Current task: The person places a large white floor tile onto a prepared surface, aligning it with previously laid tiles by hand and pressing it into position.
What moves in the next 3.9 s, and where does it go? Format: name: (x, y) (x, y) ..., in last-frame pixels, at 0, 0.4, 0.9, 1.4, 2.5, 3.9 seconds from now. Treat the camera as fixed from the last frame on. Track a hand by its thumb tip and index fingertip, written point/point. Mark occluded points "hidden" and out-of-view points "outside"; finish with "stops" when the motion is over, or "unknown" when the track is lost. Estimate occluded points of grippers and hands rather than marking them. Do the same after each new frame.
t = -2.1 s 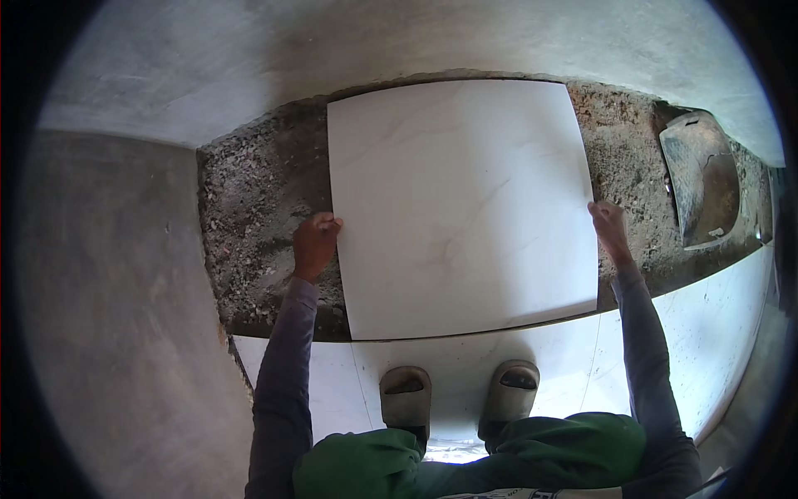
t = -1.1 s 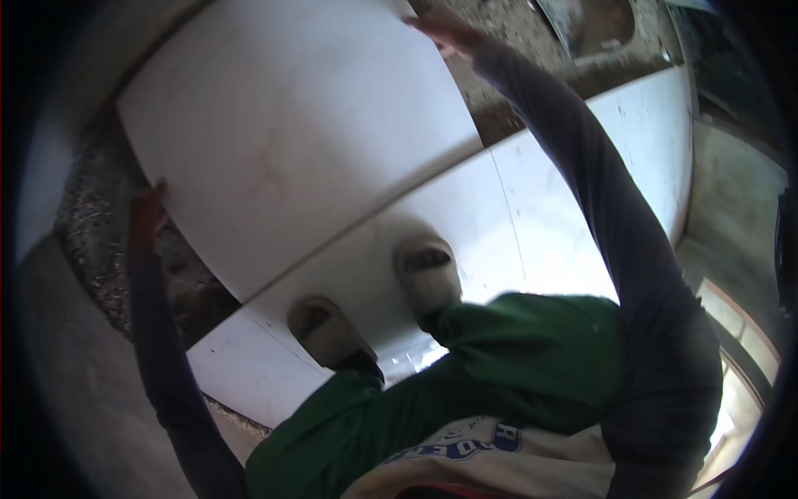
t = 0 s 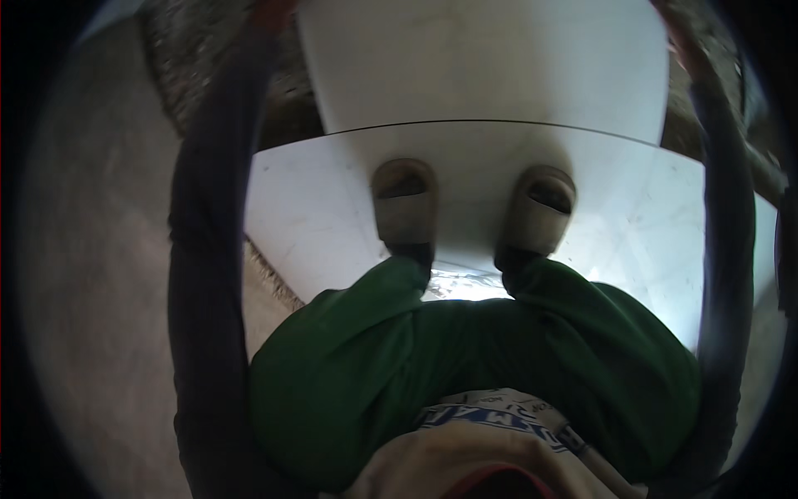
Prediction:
large white marble-pattern floor tile: (489, 31) (488, 13) (488, 14) (476, 3) (484, 26) outside
right hand: outside/(648, 1) outside/(654, 7) outside/(650, 8) outside outside/(644, 9) outside/(661, 13)

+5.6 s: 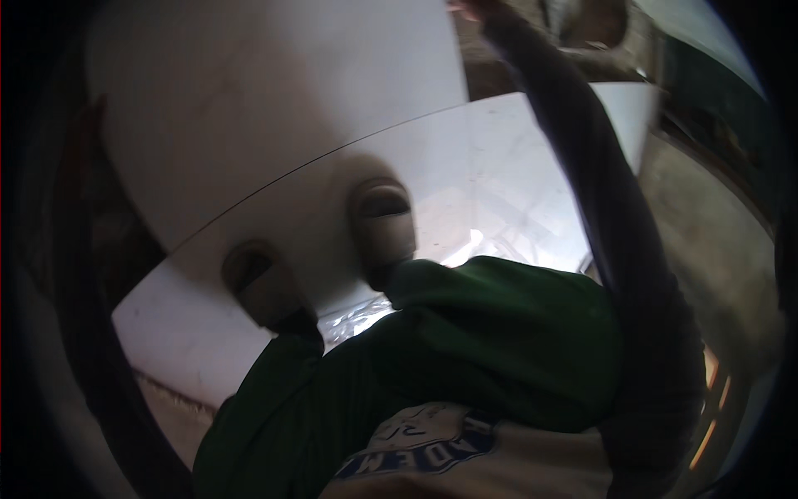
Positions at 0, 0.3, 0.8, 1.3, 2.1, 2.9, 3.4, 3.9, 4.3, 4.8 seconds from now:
large white marble-pattern floor tile: (264, 67) (260, 56) (266, 37) (266, 39) (253, 68) (258, 32) (259, 32) (261, 31) (279, 80) (267, 50)
left hand: (102, 106)/(101, 104) (104, 87)/(107, 102) (108, 85)/(102, 96) (109, 85)/(104, 94) (105, 101)/(97, 105) (90, 107)/(94, 108) (94, 106)/(100, 107) (91, 108)/(96, 106) (105, 100)/(104, 98) (106, 89)/(112, 95)

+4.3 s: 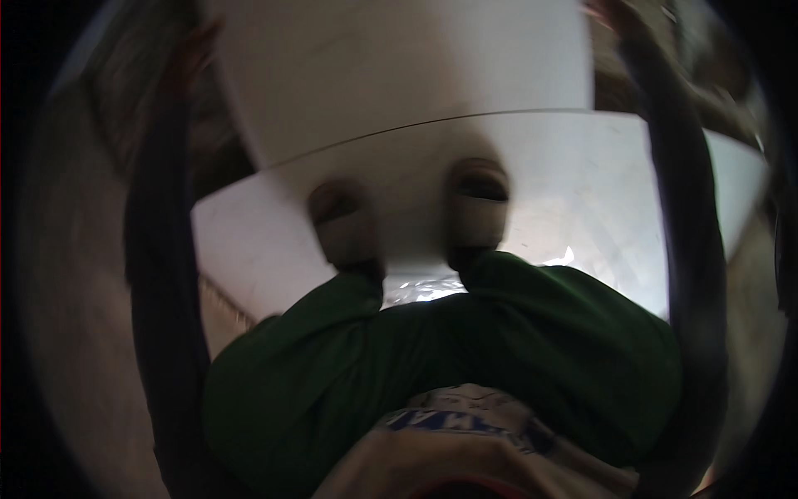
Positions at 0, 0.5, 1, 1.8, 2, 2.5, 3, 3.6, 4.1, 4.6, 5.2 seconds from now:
large white marble-pattern floor tile: (401, 35) (392, 5) (386, 0) outside outside outside outside outside outside outside (373, 1)
left hand: (214, 24)/(214, 23) (216, 14)/(223, 21) (220, 12)/(218, 27) (218, 53)/(205, 60) (217, 75)/(208, 75) (240, 91)/(234, 108) (247, 84)/(246, 118) (258, 122)/(263, 134) (255, 126)/(266, 128) stops
right hand: outside outside outside outside outside (554, 9)/(578, 33) (559, 10)/(584, 40) (566, 35)/(600, 66) (573, 38)/(582, 54) stops

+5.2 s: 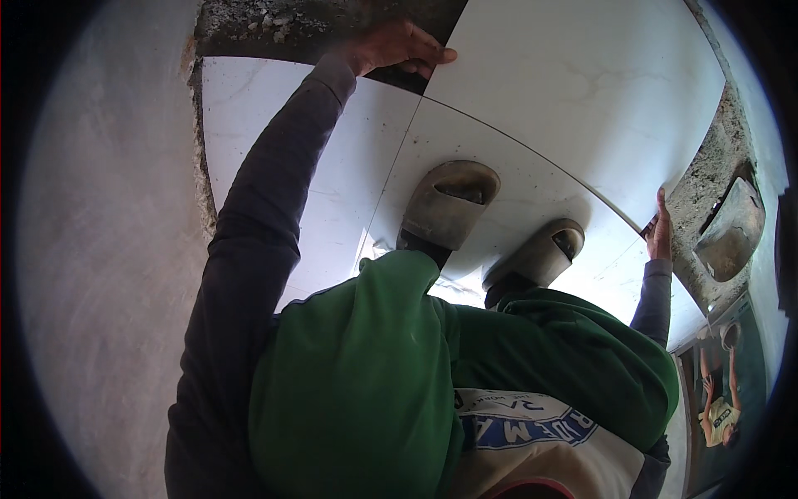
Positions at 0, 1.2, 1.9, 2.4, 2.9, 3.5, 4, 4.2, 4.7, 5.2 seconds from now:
large white marble-pattern floor tile: (602, 71) (606, 75) (627, 85) (621, 84) (621, 84) (618, 83) (616, 79) (621, 82) (615, 77) (607, 87)
left hand: (456, 58)/(443, 64) (422, 42)/(401, 53) (422, 56)/(394, 39) (388, 41)/(363, 33) (387, 41)/(365, 33) (381, 41)/(359, 33) (376, 41)/(357, 32) (376, 40)/(356, 32) (375, 41)/(356, 38) (437, 64)/(415, 64)
right hand: (663, 191)/(652, 194) (655, 194)/(642, 197) (652, 202)/(642, 198) (652, 203)/(642, 204) (651, 203)/(642, 202) (653, 205)/(641, 214) (650, 202)/(638, 207) (650, 203)/(641, 209) (642, 205)/(639, 202) (654, 208)/(649, 207)

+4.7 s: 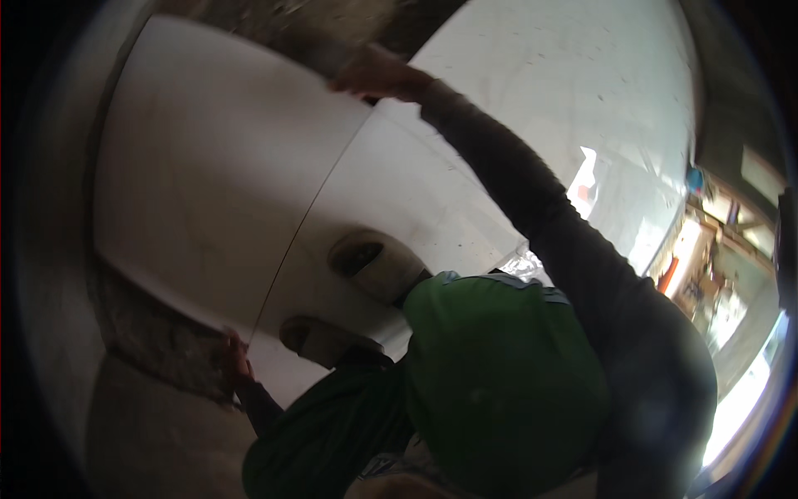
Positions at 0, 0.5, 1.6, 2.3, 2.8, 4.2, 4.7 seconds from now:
large white marble-pattern floor tile: (208, 172) (211, 204) (204, 203) (201, 205) (199, 203) (209, 199) (205, 187)
left hand: (232, 332)/(234, 331) (234, 324)/(243, 318) (237, 322)/(244, 316) (238, 323)/(245, 320) (238, 325)/(244, 310) (238, 328)/(243, 332) (234, 330)/(236, 328)
right hand: (346, 90)/(347, 91) (350, 64)/(356, 66) (354, 44)/(365, 51) (354, 46)/(367, 50) (354, 41)/(372, 45) (342, 74)/(353, 78) (337, 84)/(357, 93)

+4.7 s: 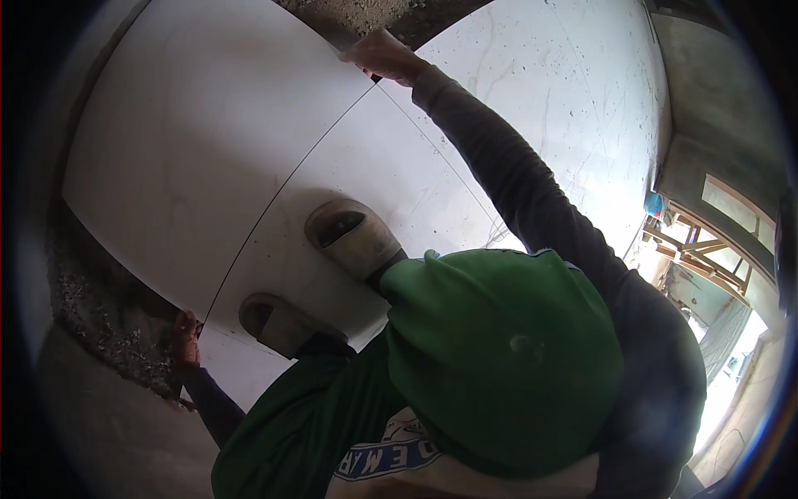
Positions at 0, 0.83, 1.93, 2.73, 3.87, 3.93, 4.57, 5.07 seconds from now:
large white marble-pattern floor tile: (191, 137) (206, 160) (182, 160) (188, 124) (190, 138) (190, 136) (188, 122) (182, 122)
left hand: (188, 312)/(190, 311) (193, 310)/(196, 311) (193, 303)/(200, 298) (196, 295)/(198, 291) (190, 315)/(187, 304) (189, 314)/(187, 303) (191, 286)/(191, 282) (191, 251)/(193, 250)
right hand: (346, 59)/(362, 70) (371, 41)/(361, 50) (369, 27)/(372, 35) (366, 61)/(371, 66) (378, 76)/(373, 86) (379, 81)/(374, 91) (358, 73)/(362, 75) (351, 70)/(359, 80)

